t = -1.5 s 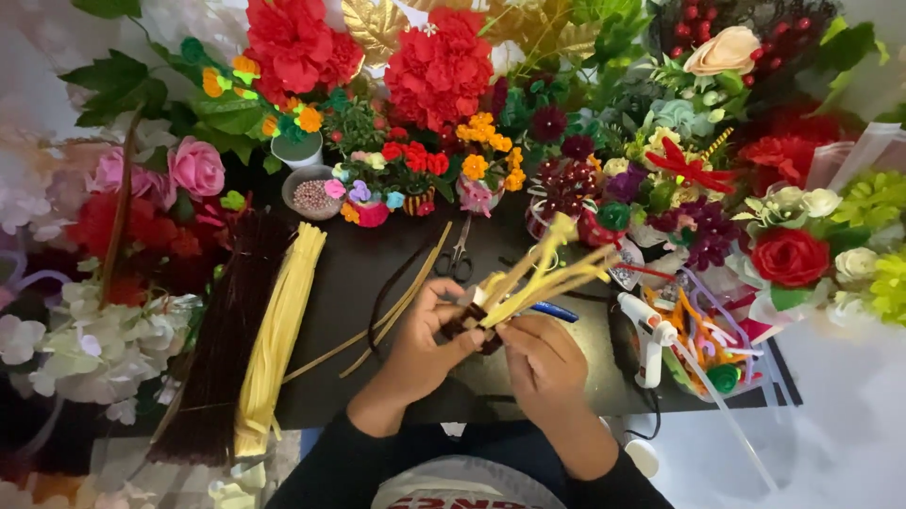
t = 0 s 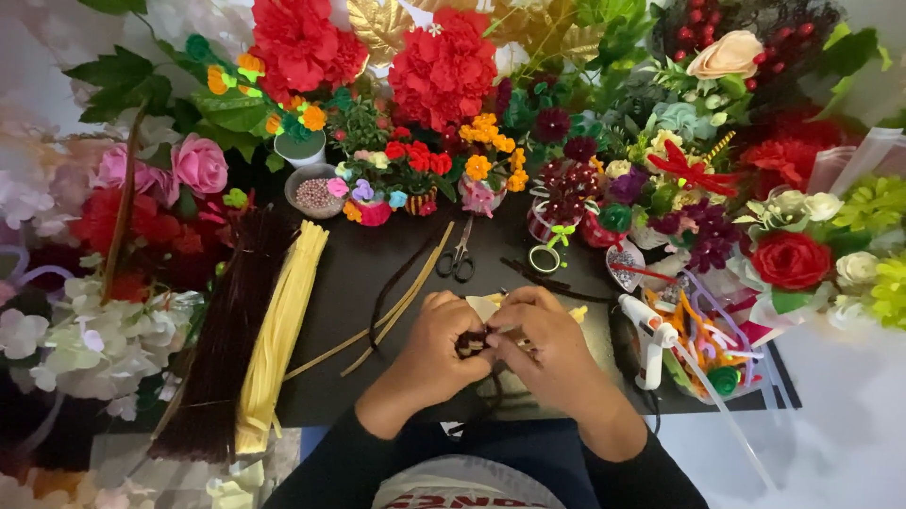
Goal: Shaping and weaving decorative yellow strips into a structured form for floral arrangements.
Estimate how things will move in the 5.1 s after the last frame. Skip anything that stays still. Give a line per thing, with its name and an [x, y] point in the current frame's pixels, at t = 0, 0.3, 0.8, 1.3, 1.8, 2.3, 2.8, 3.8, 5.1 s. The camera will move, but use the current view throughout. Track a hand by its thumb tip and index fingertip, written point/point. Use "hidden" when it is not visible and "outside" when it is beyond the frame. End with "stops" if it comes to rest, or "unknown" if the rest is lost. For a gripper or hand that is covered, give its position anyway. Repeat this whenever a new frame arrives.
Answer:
woven pipe-cleaner basket with yellow strips: [481, 334] [479, 336] [477, 325] [486, 312] [468, 306] [430, 277] [397, 281] [434, 295] [434, 292]
blue-handled cutting pliers: [561, 314] [561, 314] [561, 314] [561, 314] [561, 314] [522, 323] [520, 321] [490, 341] [520, 306]
left hand: [486, 352]/[469, 347] [494, 354]/[468, 344] [491, 342]/[466, 321] [458, 312]/[448, 313] [468, 326]/[447, 273] [440, 299]/[405, 260] [408, 296]/[360, 267] [452, 316]/[410, 283] [453, 308]/[407, 278]
right hand: [488, 335]/[491, 323] [493, 338]/[485, 331] [478, 326]/[480, 321] [494, 340]/[491, 328] [506, 335]/[500, 339] [536, 312]/[527, 294] [509, 335]/[527, 320] [476, 359]/[476, 346] [509, 308]/[525, 298]

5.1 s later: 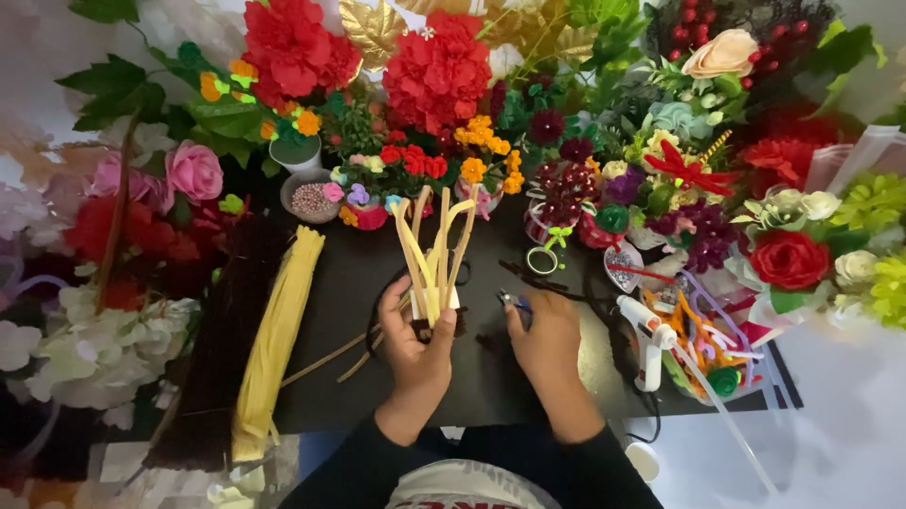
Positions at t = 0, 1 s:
woven pipe-cleaner basket with yellow strips: [432, 294] [491, 334]
left hand: [450, 311]/[404, 281] [494, 368]/[493, 353]
right hand: [508, 309]/[523, 299] [508, 355]/[497, 333]

